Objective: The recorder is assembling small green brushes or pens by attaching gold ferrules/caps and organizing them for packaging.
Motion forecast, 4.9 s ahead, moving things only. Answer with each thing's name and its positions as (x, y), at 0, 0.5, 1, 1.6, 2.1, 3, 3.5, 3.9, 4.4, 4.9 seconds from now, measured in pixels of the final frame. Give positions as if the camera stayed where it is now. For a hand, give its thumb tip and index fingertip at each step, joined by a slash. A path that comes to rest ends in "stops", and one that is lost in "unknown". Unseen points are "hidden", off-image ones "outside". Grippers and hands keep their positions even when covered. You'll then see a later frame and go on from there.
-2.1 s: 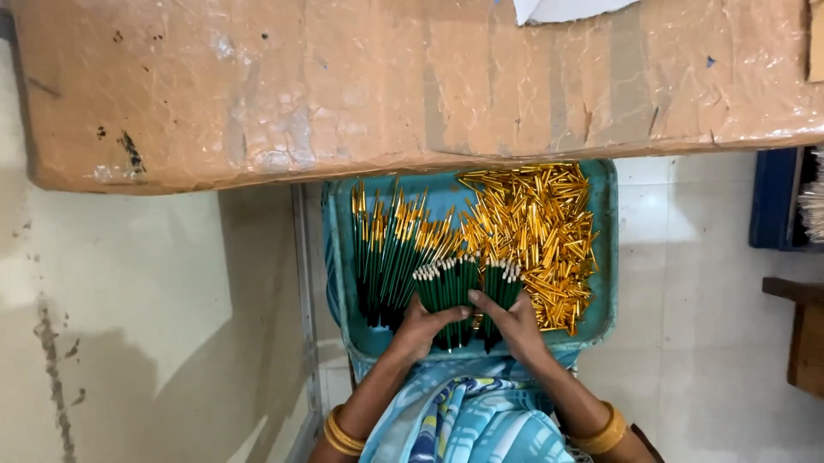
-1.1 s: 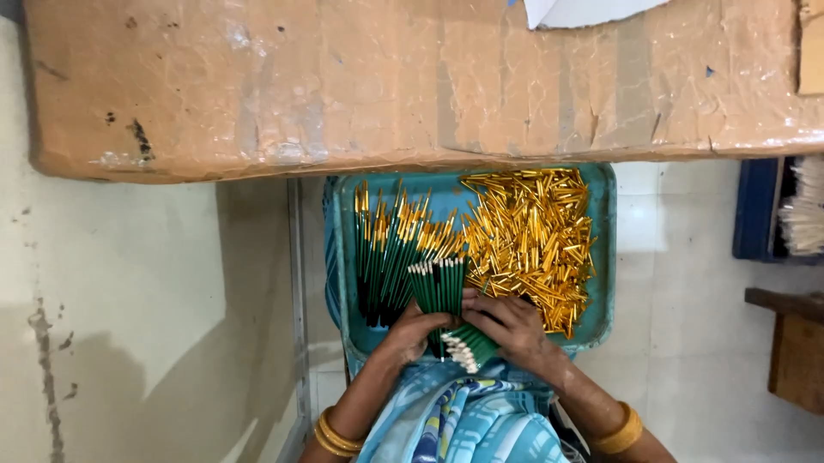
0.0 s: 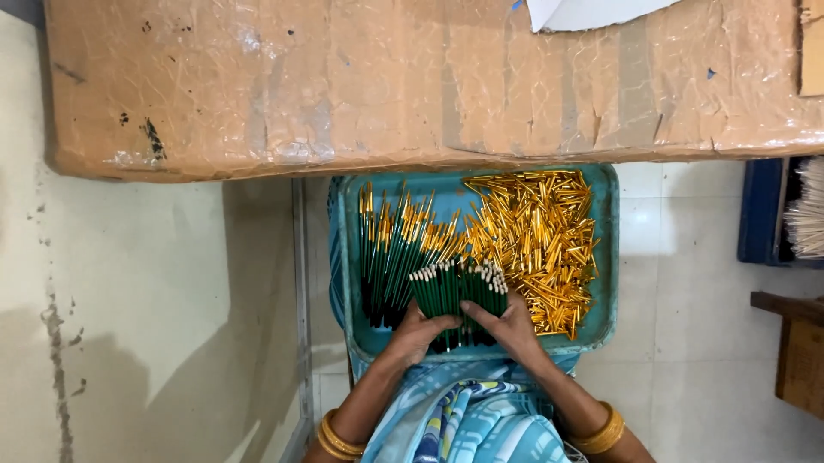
bundle of green brush handles: (458, 296) (453, 305) (464, 298) (463, 297) (461, 298) (460, 263) (563, 115) (544, 98) (545, 105) (531, 173)
left hand: (456, 321)/(459, 295) (454, 315)/(464, 280) (458, 327)/(463, 302) (455, 319)/(461, 291) (457, 306)/(470, 274) (441, 250)/(456, 238) (631, 234)/(613, 42) (594, 183)/outside (604, 160)/outside (548, 120)/(546, 34)
right hand: (467, 306)/(469, 308) (469, 326)/(471, 303) (460, 317)/(460, 303) (469, 308)/(471, 284) (478, 309)/(488, 291) (446, 289)/(464, 249) (474, 129)/(469, 76) (494, 148)/(480, 78) (492, 154)/(480, 79) (503, 254)/(554, 192)

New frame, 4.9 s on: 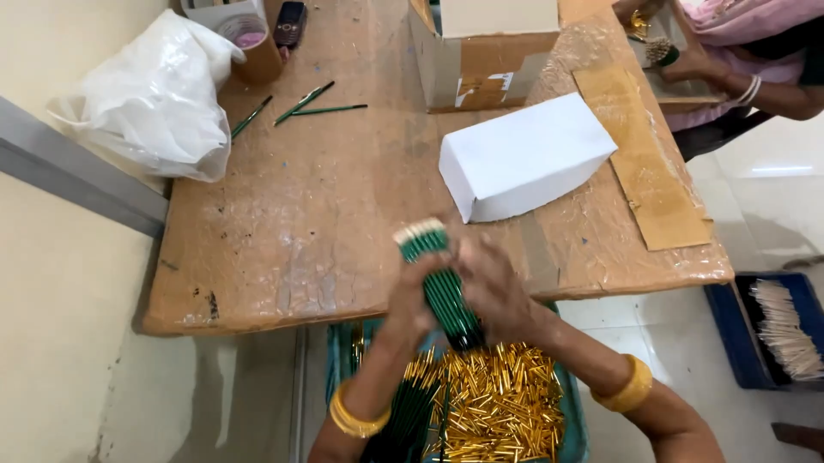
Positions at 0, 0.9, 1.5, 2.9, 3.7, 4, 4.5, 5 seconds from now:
bundle of green brush handles: (442, 286) (587, 230) (610, 140) (548, 139) (724, 141) (689, 166) (687, 168) (699, 151)
white cardboard box cover: (524, 156) (531, 148) (494, 73) (443, 104) (521, 168) (508, 170) stops
left hand: (446, 257)/(444, 219) (494, 202)/(466, 121) (421, 127)/(411, 89) (389, 144)/(401, 138) (491, 199)/(481, 125) (546, 244)/(542, 155) (657, 269)/(664, 230) (662, 287)/(665, 231)
right hand: (432, 334)/(443, 288) (579, 210)/(594, 214) (620, 107)/(633, 111) (536, 119)/(550, 124) (728, 110)/(739, 123) (685, 140)/(703, 147) (680, 137)/(696, 145) (703, 118)/(712, 130)

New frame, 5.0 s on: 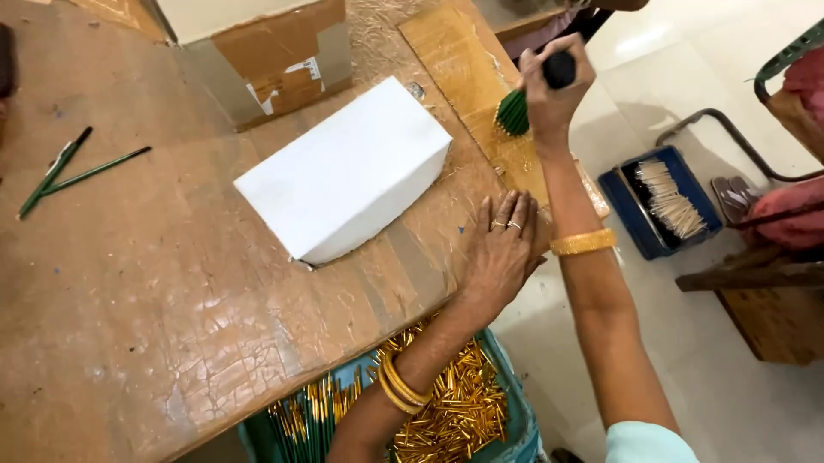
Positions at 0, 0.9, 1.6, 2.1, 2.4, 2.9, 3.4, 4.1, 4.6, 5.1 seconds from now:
bundle of green brush handles: (536, 93) (609, 180) outside outside (339, 461) (311, 462) outside outside outside outside
left hand: (543, 261)/(529, 199) (540, 265)/(525, 228) outside/(380, 458) outside outside outside/(335, 451) outside/(360, 462) outside outside/(314, 457) outside/(345, 458)
right hand: (528, 48)/(542, 61) (615, 147)/(634, 146) outside (386, 451)/(379, 441) (343, 355)/(334, 350) (355, 365)/(361, 356) (382, 378)/(379, 383) (348, 364)/(347, 354) (358, 348)/(345, 346) (362, 387)/(359, 390)

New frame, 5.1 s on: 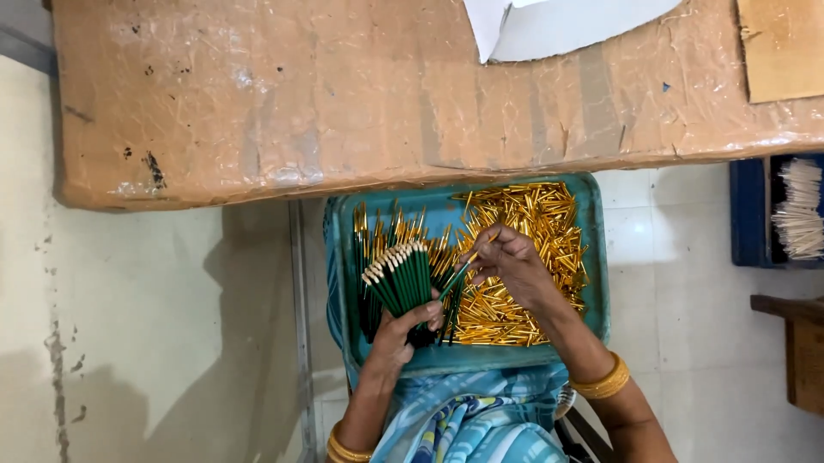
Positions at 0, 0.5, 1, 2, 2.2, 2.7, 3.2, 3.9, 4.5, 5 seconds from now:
bundle of green brush handles: (403, 286) (401, 300) (391, 293) (423, 299) (396, 298) (391, 283) (430, 311) (389, 296) (390, 288) (426, 312)
green brush with gold ferrule: hidden hidden hidden hidden hidden hidden hidden hidden (456, 224) (446, 272)
left hand: (433, 306)/(433, 294) (422, 314)/(411, 296) (421, 314)/(417, 304) (428, 310)/(416, 288) (421, 309)/(409, 300) (424, 299)/(422, 289) (427, 319)/(420, 292) (412, 317)/(404, 310) (419, 303)/(417, 293) (430, 319)/(422, 298)
right hand: (487, 241)/(480, 243) (479, 217)/(463, 196) (482, 217)/(467, 201) (454, 244)/(451, 256) (441, 229)/(452, 205) (471, 233)/(464, 236) (461, 269)/(458, 282) (465, 214)/(458, 195) (467, 226)/(462, 225) (456, 262)/(453, 267)

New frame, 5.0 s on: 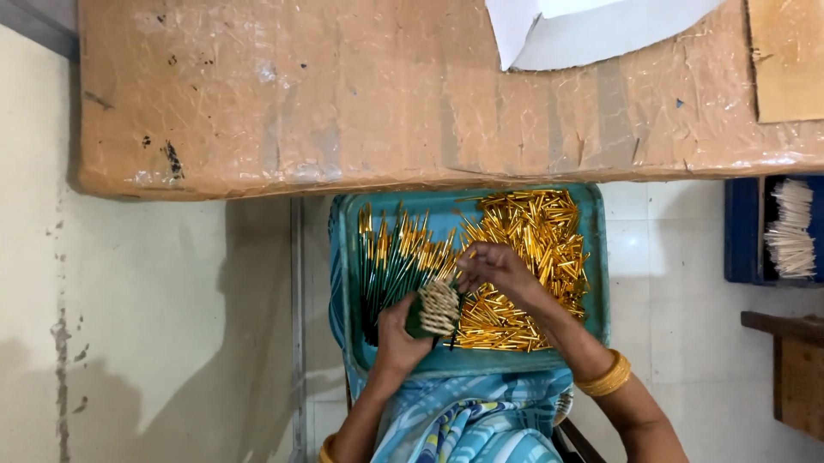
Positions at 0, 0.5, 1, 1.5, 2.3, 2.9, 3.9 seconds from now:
bundle of green brush handles: (433, 313) (397, 300) (407, 286) (416, 296) (399, 288) (404, 293) (410, 286)
left hand: (436, 319)/(428, 298) (421, 317)/(412, 309) (437, 301)/(435, 293) (440, 299)/(430, 290) (430, 303)/(423, 290) (438, 307)/(432, 298) (442, 307)/(434, 293)
right hand: (464, 263)/(460, 268) (470, 222)/(457, 212) (482, 230)/(471, 234) (470, 247)/(464, 249) (461, 218)/(458, 209) (470, 253)/(472, 257) (485, 216)/(483, 205)

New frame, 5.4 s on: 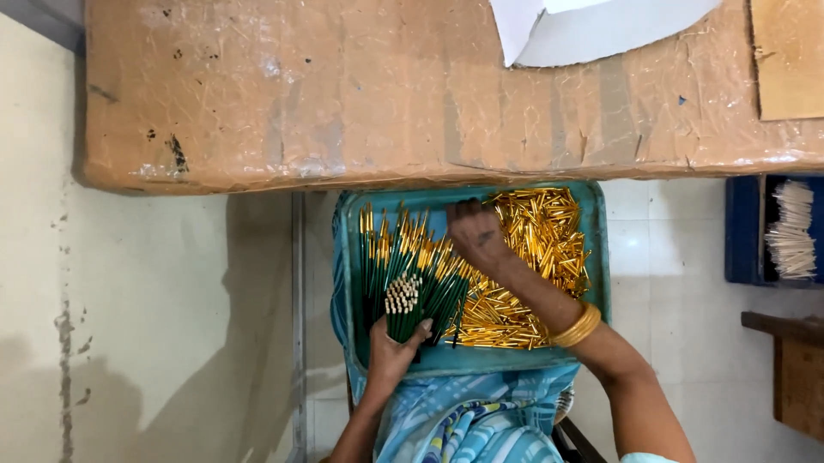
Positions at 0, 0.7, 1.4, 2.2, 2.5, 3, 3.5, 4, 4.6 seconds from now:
bundle of green brush handles: (403, 309) (414, 290) (399, 297) (412, 290) (423, 317) (403, 292) (415, 288) (404, 304) (402, 287)
left hand: (428, 323)/(421, 317) (443, 306)/(443, 303) (425, 311)/(419, 303) (446, 309)/(438, 300) (422, 332)/(416, 304) (431, 310)/(427, 300) (449, 305)/(443, 297) (427, 318)/(421, 316) (434, 306)/(433, 295)
right hand: (462, 230)/(462, 207) (486, 249)/(485, 253) (462, 212)/(456, 192) (478, 252)/(477, 255) (481, 240)/(480, 238) (482, 217)/(486, 211) (482, 252)/(480, 259) (504, 214)/(496, 209) (483, 239)/(481, 238)

